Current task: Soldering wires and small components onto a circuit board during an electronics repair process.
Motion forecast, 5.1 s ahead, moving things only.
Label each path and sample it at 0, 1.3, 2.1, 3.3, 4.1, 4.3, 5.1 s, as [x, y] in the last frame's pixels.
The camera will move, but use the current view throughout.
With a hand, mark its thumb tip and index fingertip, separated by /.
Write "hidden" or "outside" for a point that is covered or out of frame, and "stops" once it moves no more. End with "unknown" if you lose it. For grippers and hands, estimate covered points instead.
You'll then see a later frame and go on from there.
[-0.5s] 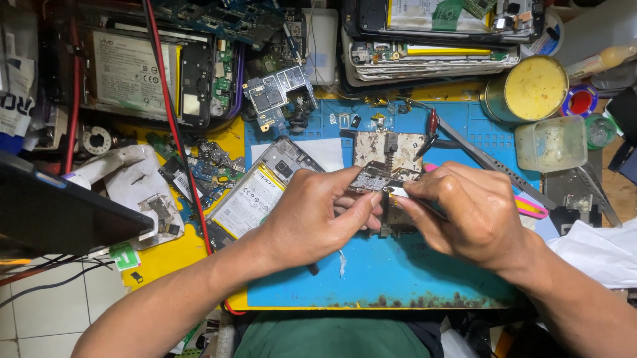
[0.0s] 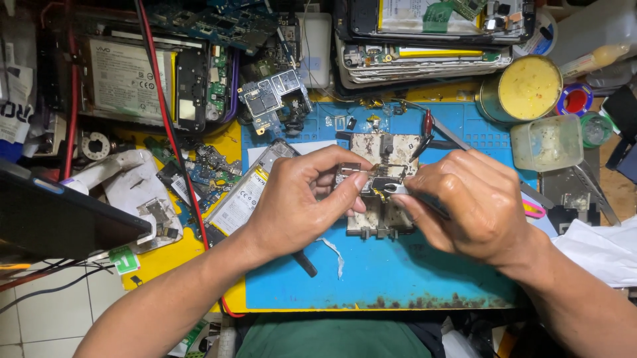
small phone circuit board: [374, 181] [384, 194] [383, 188] [386, 195] [380, 189] [378, 190] [384, 184]
metal scalpel with thin blade: [420, 197] [434, 195] [420, 193] [430, 200] [427, 200] [424, 199] [433, 193]
left hand: [365, 179]/[371, 174] [369, 198]/[392, 165] [383, 220]/[379, 168] [379, 218]/[391, 170] [381, 217]/[374, 171] [382, 223]/[372, 174] [371, 195]/[386, 151]
right hand: [396, 193]/[417, 187] [414, 190]/[422, 177] [405, 193]/[414, 179] [413, 201]/[417, 204] [406, 190]/[416, 180] [403, 190]/[413, 185] [411, 191]/[419, 194]

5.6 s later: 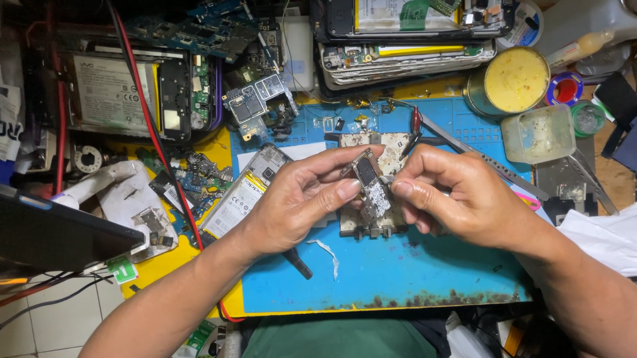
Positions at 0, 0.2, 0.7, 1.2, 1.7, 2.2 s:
small phone circuit board: [370, 185] [369, 181] [370, 191] [369, 197] [370, 200] [374, 204]
metal scalpel with thin blade: [423, 189] [424, 191] [413, 196] [399, 196] [399, 199] [418, 202]
left hand: [353, 187]/[374, 153] [353, 183]/[372, 151] [375, 224]/[366, 169] [381, 226]/[363, 174] [379, 229]/[364, 179] [373, 234]/[378, 176]
right hand: [399, 189]/[409, 199] [398, 189]/[401, 187] [394, 190]/[407, 186] [386, 189]/[402, 191] [384, 198]/[401, 199] [399, 205]/[404, 201]

